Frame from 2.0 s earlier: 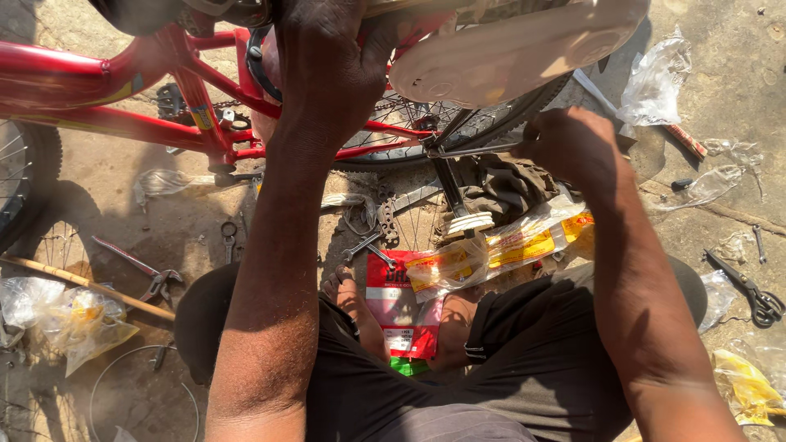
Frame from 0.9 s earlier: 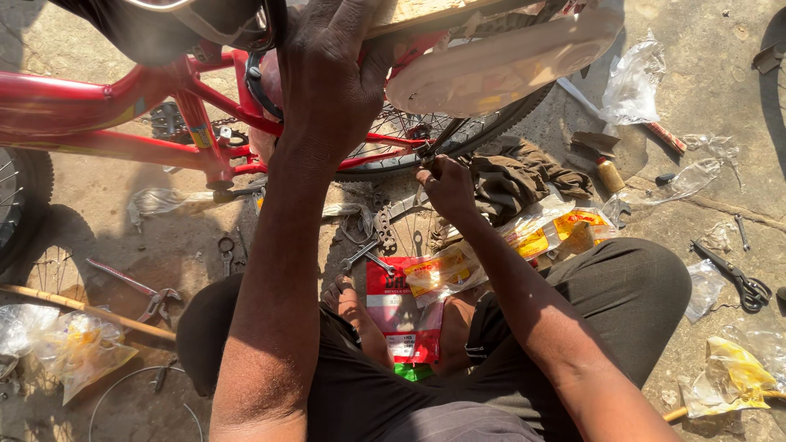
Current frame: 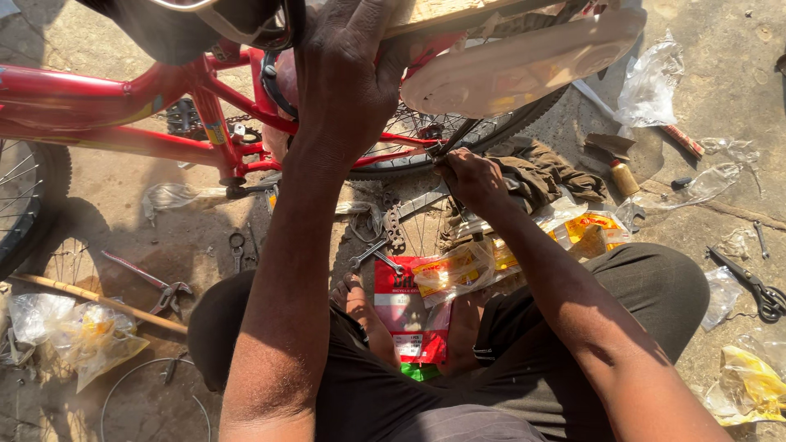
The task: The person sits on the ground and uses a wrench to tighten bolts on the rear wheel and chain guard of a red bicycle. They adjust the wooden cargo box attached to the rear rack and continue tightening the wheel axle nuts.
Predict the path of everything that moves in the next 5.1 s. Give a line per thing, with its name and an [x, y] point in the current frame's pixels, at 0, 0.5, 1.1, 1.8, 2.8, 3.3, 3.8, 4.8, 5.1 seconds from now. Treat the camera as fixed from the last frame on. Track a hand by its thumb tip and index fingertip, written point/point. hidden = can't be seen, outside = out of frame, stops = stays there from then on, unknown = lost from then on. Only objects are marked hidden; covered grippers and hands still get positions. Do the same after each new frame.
red bicycle with wooden rack: [242, 102] [252, 103] [247, 98] [251, 98] [261, 109] [256, 116] [250, 109] [253, 112] [256, 115]
long silver ring wrench: [450, 187] [440, 189] [431, 191] [428, 259] stops
white training wheel with black bracket: [474, 225] [474, 225] [474, 225] [474, 225] [474, 225] [474, 225] [474, 225] [425, 298] [438, 330]
left hand: [415, 43]/outside [412, 41]/outside [414, 47]/outside [417, 46]/outside [428, 149]/[429, 128] [416, 135]/[410, 138] [414, 134]/[408, 138] [412, 138]/[412, 146] [415, 133]/[407, 146]
right hand: [436, 169]/[443, 165] [415, 195]/[408, 161] [438, 168]/[444, 174] [436, 159]/[447, 163] [451, 157]/[441, 160] [458, 156]/[443, 162] [445, 165]/[435, 165] [403, 218]/[419, 228] [383, 260]/[395, 262]

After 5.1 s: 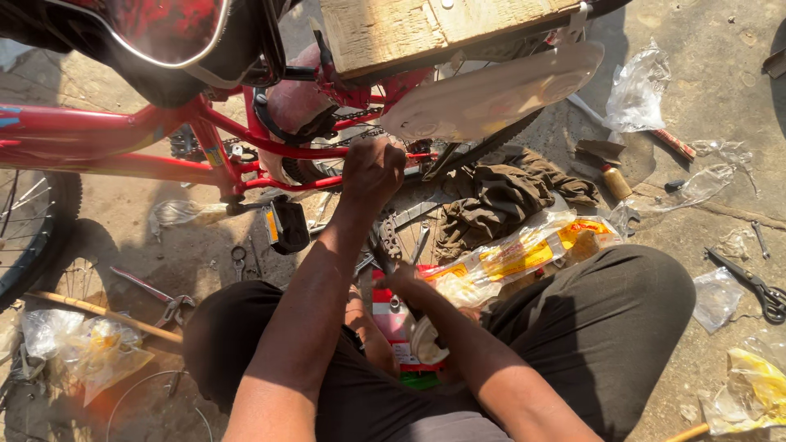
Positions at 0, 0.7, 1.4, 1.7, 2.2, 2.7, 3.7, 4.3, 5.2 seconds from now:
long silver ring wrench: [414, 258] [414, 258] [414, 258] [414, 258] [414, 258] [414, 258] [414, 258] [414, 258] [401, 272]
white training wheel with black bracket: [425, 336] [392, 230] stops
left hand: [397, 147]/[390, 159] [398, 148]/[389, 153] [411, 172]/[401, 159] [393, 158]/[391, 157] [395, 158]/[393, 159] [395, 156]/[394, 157] [397, 160]/[395, 158] [399, 155]/[396, 151] [404, 159]/[400, 148]
right hand: [376, 269]/[388, 271] [450, 181]/[447, 181] [415, 153]/[408, 148] [465, 141]/[461, 148] [463, 137]/[462, 139] [445, 155]/[433, 166] [431, 230]/[443, 226] [418, 242]/[421, 249] [413, 256]/[415, 256]

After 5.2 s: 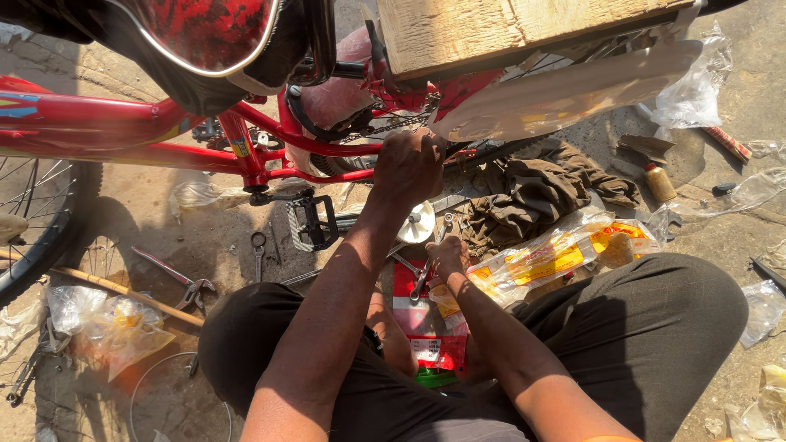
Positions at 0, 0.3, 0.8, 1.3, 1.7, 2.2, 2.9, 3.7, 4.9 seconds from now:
long silver ring wrench: [425, 273] [437, 279] [498, 182] [485, 176] [480, 187] [458, 190] hidden hidden hidden
left hand: [434, 155]/[430, 143] [437, 153]/[431, 148] [436, 141]/[432, 143] [439, 142]/[431, 153] [436, 142]/[432, 147] [408, 147]/[405, 148] [407, 148]/[403, 150] [400, 148]/[401, 150] [408, 150]/[406, 156]
right hand: [431, 251]/[434, 252] [433, 247]/[436, 250] [499, 187]/[513, 187] [483, 178]/[494, 178] [485, 197]/[488, 192] [393, 231]/[395, 221] [385, 207]/[380, 194] [334, 211]/[334, 201] [331, 218]/[332, 207]

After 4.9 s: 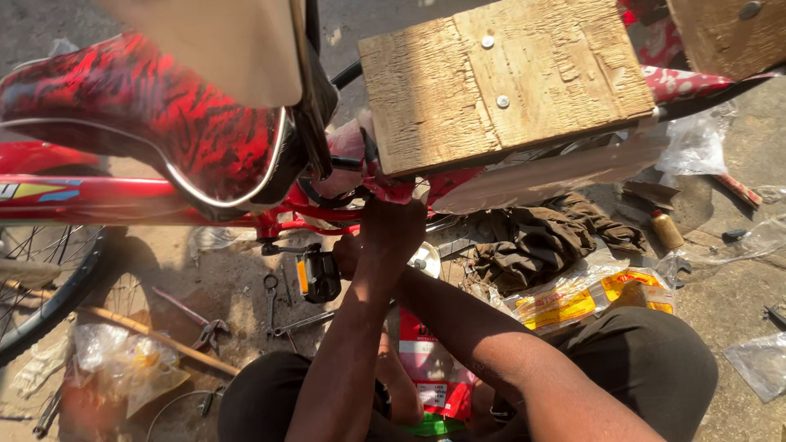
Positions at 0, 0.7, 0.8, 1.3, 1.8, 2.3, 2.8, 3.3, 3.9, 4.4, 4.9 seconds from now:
red bicycle with wooden rack: [295, 204] [295, 198] [302, 211] [294, 207] [274, 198] [271, 195] [275, 188] [281, 195] stops
long silver ring wrench: hidden hidden hidden hidden [406, 252] [415, 238] [413, 243] [416, 240] [428, 233] [436, 228] [426, 244]
left hand: [408, 210]/[407, 215] [414, 210]/[408, 197] [409, 209]/[409, 208] [400, 216]/[404, 219] stops
right hand: [345, 264]/[345, 254] [348, 271]/[348, 261] [348, 272]/[348, 262] [347, 270]/[347, 260] [426, 243]/[423, 240] [431, 222]/[414, 226] [431, 231]/[413, 241] [411, 230]/[402, 237] [350, 258]/[350, 263] [382, 258]/[382, 264] [419, 258]/[424, 246]

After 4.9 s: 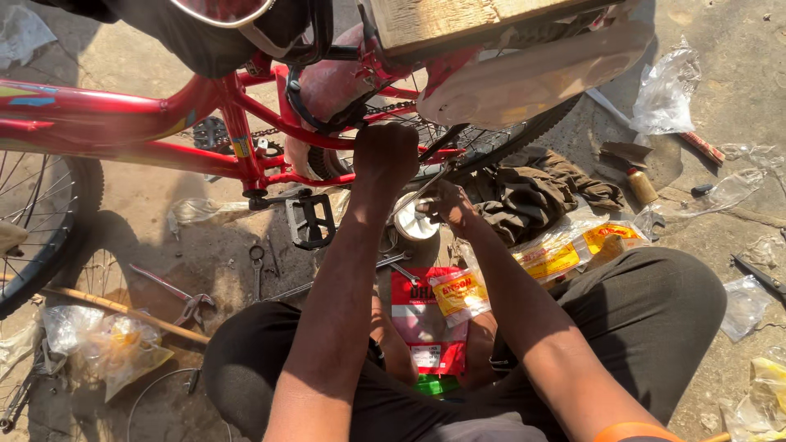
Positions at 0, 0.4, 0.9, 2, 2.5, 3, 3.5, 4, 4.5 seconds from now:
red bicycle with wooden rack: [278, 122] [269, 119] [273, 123] [276, 114] [277, 124] [275, 117] [269, 115] [289, 138] [304, 151]
long silver ring wrench: [427, 187] [423, 184] [423, 184] hidden hidden hidden [492, 166] [497, 150] hidden
white training wheel with black bracket: [416, 219] [408, 216] [298, 279] stops
left hand: [406, 144]/[405, 144] [403, 140]/[402, 142] [404, 142]/[403, 145] [414, 132]/[410, 134] [415, 162]/[402, 152] [415, 144]/[409, 144] [419, 146]/[414, 140] [432, 159]/[434, 143] [441, 155]/[436, 139]
right hand: [419, 205]/[422, 193] [412, 216]/[421, 191] [388, 222]/[391, 219] [486, 136]/[516, 105] [403, 195]/[400, 186] [409, 237]/[422, 230] [508, 181]/[509, 183] [504, 158]/[500, 148] [488, 158]/[486, 148]

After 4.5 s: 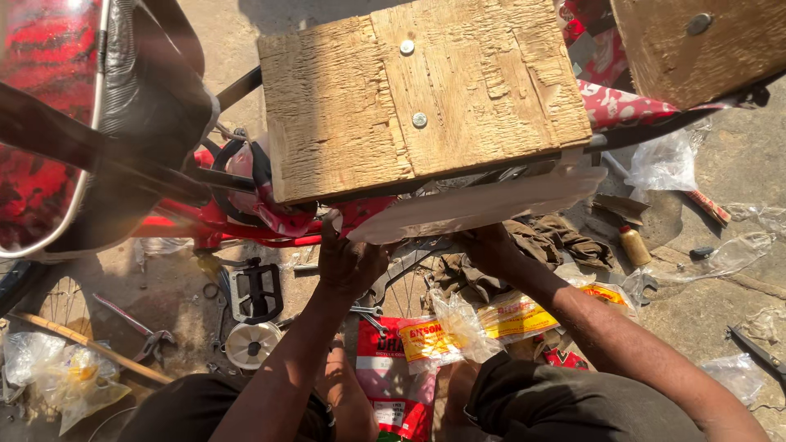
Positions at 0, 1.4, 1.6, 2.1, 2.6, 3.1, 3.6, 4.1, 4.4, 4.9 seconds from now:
red bicycle with wooden rack: [239, 223] [211, 232] [205, 229] [211, 235] [210, 232] [211, 237] [201, 231] [211, 235] [215, 224] [227, 226]
left hand: [393, 235]/[385, 223] [368, 258]/[368, 239] [370, 259]/[370, 240] [374, 253]/[376, 233] [372, 254]/[375, 234] [372, 251]/[375, 231] [369, 252]/[373, 231] [371, 251]/[375, 229] [372, 251]/[377, 230] [377, 238]/[383, 217]
right hand: [450, 234]/[449, 223] [479, 243]/[472, 230] [474, 246]/[466, 233] [474, 249]/[466, 234] [478, 243]/[470, 226] [474, 245]/[466, 227] [477, 247]/[468, 226] [483, 241]/[474, 220] [493, 235]/[483, 213] [492, 228]/[483, 204]

